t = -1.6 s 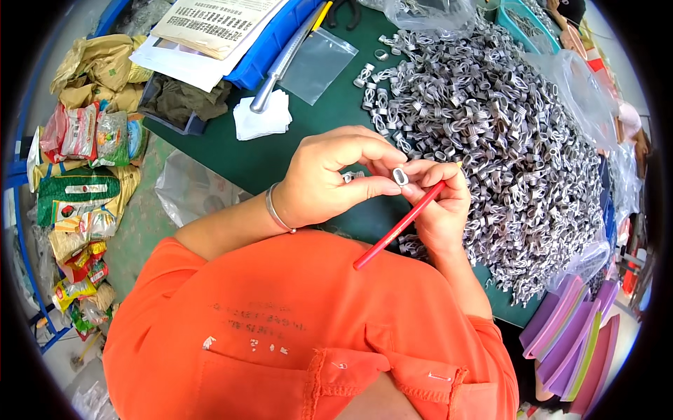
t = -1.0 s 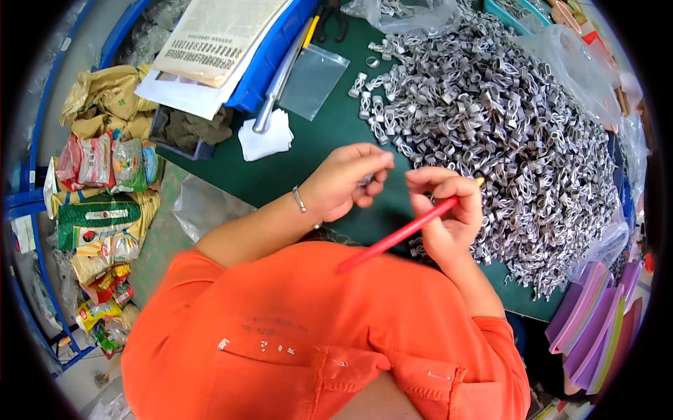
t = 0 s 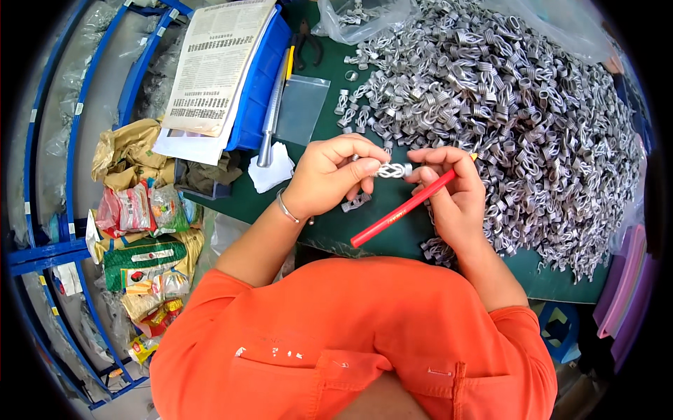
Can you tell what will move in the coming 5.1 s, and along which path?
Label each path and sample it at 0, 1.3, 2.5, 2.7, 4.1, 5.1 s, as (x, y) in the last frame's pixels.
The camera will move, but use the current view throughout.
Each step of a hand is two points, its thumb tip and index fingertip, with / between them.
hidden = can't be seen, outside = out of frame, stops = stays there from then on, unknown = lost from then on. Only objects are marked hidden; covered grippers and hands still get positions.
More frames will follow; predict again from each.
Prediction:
red pencil: (411, 203) (446, 228) (425, 227) (444, 245) (430, 229) (428, 220)
silver metal link: hidden (384, 156) (415, 186) hidden hidden hidden
handful of silver metal links: hidden hidden (371, 217) (375, 198) hidden (367, 179)
left hand: (375, 164)/(383, 157) (384, 169)/(383, 155) (399, 185)/(417, 173) (383, 161)/(405, 168) (395, 172)/(407, 165) (393, 177)/(384, 167)
right hand: (425, 171)/(427, 158) (451, 172)/(464, 169) (415, 198)/(446, 189) (441, 188)/(460, 188) (419, 199)/(457, 187) (424, 175)/(436, 171)

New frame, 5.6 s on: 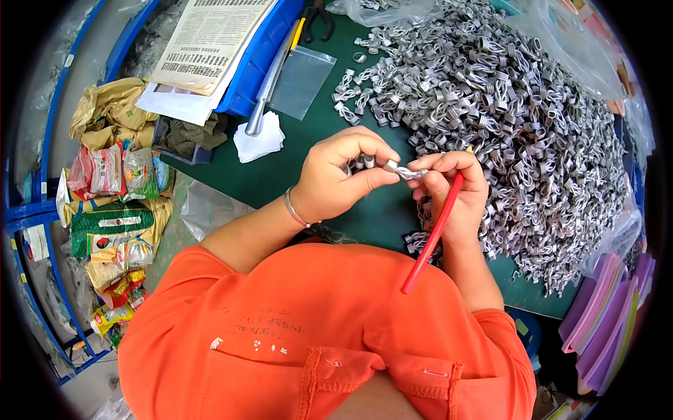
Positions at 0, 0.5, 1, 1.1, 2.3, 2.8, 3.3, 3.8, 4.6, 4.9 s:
red pencil: (439, 225) (429, 225) (439, 236) (438, 235) (417, 212) (416, 216) (413, 203) (416, 211) (418, 214) (412, 208)
handful of silver metal links: (360, 164) (366, 168) (219, 203) (212, 210) hidden hidden hidden hidden hidden hidden
silver metal link: hidden hidden hidden hidden hidden hidden (373, 123) (401, 168) hidden hidden
silver metal link: hidden hidden hidden hidden hidden (332, 97) (332, 97) (332, 97) (358, 112) (345, 128)
left hand: (393, 180)/(390, 161) (393, 177)/(400, 161) (222, 183)/(232, 186) (214, 192)/(223, 195) (383, 149)/(394, 138) (380, 140)/(379, 130) (359, 129)/(358, 126) (393, 187)/(392, 161) (363, 121)/(364, 108) (342, 133)/(348, 117)
right hand: (422, 175)/(436, 169) (416, 195)/(464, 180) (439, 180)/(454, 179) (440, 178)/(454, 178) (412, 165)/(423, 160) (410, 175)/(432, 172) (416, 164)/(424, 161) (415, 174)/(429, 168) (422, 171)/(438, 170) (416, 169)/(427, 167)

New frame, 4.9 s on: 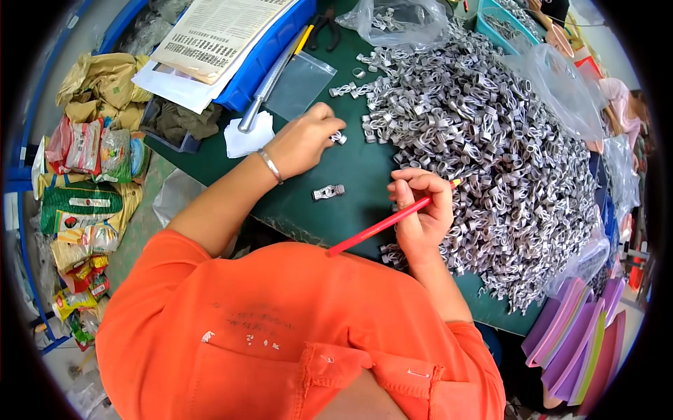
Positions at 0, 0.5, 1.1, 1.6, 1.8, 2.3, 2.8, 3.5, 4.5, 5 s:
red pencil: (392, 219) (393, 225) (396, 227) (401, 228) (397, 224) (409, 227) (398, 234) (404, 226) (398, 228) (399, 240)
silver metal link: (338, 138) (385, 185) (391, 185) hidden hidden hidden hidden hidden hidden hidden
silver metal link: (343, 90) (343, 90) (343, 90) (342, 88) (350, 109) (394, 184) (387, 190) hidden hidden hidden
silver metal link: hidden hidden hidden hidden hidden hidden hidden (361, 123) (393, 187) hidden
handful of silver metal links: hidden hidden hidden hidden hidden (346, 167) (347, 187) (338, 134) (347, 189) (179, 199)
left hand: (330, 142)/(339, 128) (377, 196)/(385, 170) (373, 176)/(382, 180) (336, 96)/(332, 87) (339, 115)/(337, 115) (377, 187)/(384, 165) (375, 169)/(385, 171) (356, 132)/(357, 120) (373, 177)/(384, 175) (181, 179)/(185, 182)
right hand: (399, 184)/(410, 183) (404, 184)/(408, 178) (390, 201)/(425, 197) (406, 188)/(420, 191) (404, 185)/(415, 187) (406, 186)/(418, 184) (389, 208)/(423, 204) (410, 183)/(424, 186) (390, 200)/(426, 197) (407, 193)/(423, 192)

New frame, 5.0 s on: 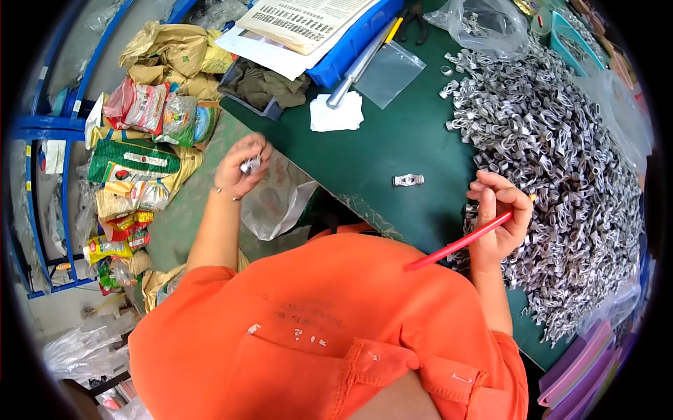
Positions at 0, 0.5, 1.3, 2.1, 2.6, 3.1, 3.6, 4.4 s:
red pencil: (469, 238) (466, 231) (473, 222) (472, 222) (468, 217) (471, 220) (517, 179) (505, 232)
silver metal link: hidden hidden (476, 176) (444, 145) (441, 152) (439, 160) hidden hidden
silver metal link: hidden hidden hidden (468, 157) (465, 165) (472, 178) hidden hidden
left hand: (255, 146)/(259, 149) (393, 175)/(392, 165) (458, 172)/(467, 162) (464, 164)/(453, 152) (447, 157)/(453, 149) (457, 178)/(466, 160) (465, 170)/(461, 169) (491, 188)/(499, 164)
right hand: (484, 192)/(499, 193) (477, 188)/(491, 191) (483, 184)/(493, 179) (484, 189)/(502, 194) (484, 180)/(492, 177) (475, 194)/(501, 195) (532, 149)/(540, 156) (520, 185)/(531, 191)

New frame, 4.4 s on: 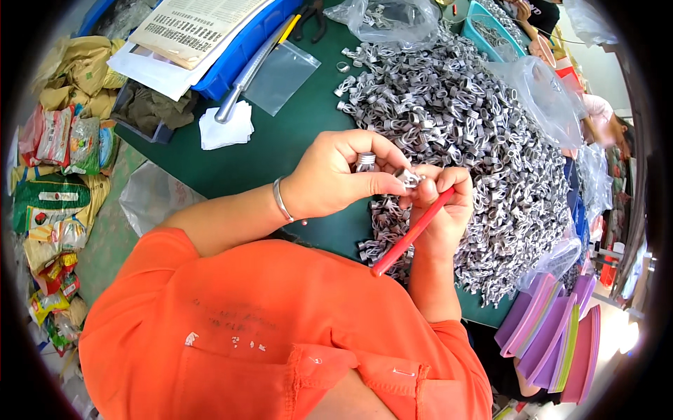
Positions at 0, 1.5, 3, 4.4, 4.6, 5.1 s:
red pencil: (417, 228) (435, 234) (405, 228) (367, 260) (424, 259) (432, 263)
silver metal link: hidden hidden (394, 186) (336, 208) hidden hidden
handful of silver metal links: (366, 163) (365, 164) (297, 175) (307, 212) (175, 193) hidden
left hand: (396, 189)/(404, 164) (395, 180)/(398, 163) (303, 151)/(316, 139) (311, 197)/(322, 187) (165, 181)/(176, 175) (201, 208)/(200, 208)
right hand: (428, 181)/(441, 185) (445, 180)/(459, 188) (415, 200)/(426, 212) (364, 234)/(405, 222) (447, 213)/(447, 204) (457, 208)/(450, 200)

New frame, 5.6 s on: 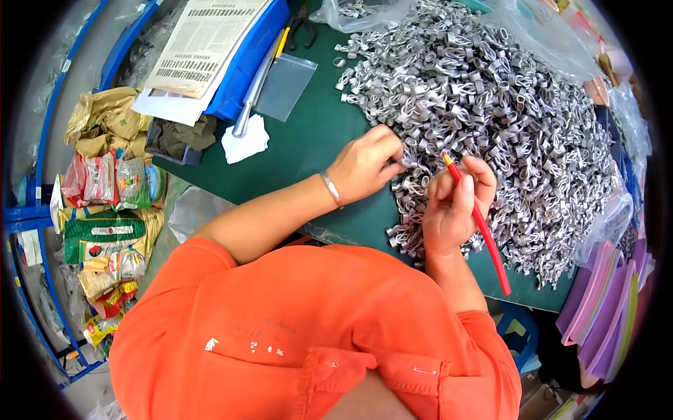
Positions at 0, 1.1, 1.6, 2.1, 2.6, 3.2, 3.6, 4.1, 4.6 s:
red pencil: (480, 220) (431, 219) (426, 230) (444, 226) (422, 212) (429, 223) (438, 218) (424, 212) (417, 221)
silver metal link: hidden (393, 175) (378, 178) (368, 167) (357, 156) hidden hidden hidden hidden
silver metal link: hidden (389, 155) (384, 156) (381, 157) (402, 163) hidden hidden hidden hidden
silver metal link: hidden hidden hidden hidden hidden (418, 90) (397, 156) (401, 163) (388, 174)
left hand: (396, 167)/(393, 156) (379, 183)/(382, 157) (377, 160)/(393, 156) (379, 163)/(379, 156) (389, 160)/(395, 151) (412, 97)/(414, 82) (376, 140)/(388, 131) (383, 160)/(389, 146) (378, 160)/(391, 155)
right hand: (471, 178)/(464, 154) (404, 184)/(428, 182) (406, 192)/(439, 186) (438, 168)/(451, 171) (414, 172)/(432, 173) (423, 177)/(438, 180) (433, 163)/(430, 155) (408, 182)/(439, 181) (397, 190)/(431, 188)

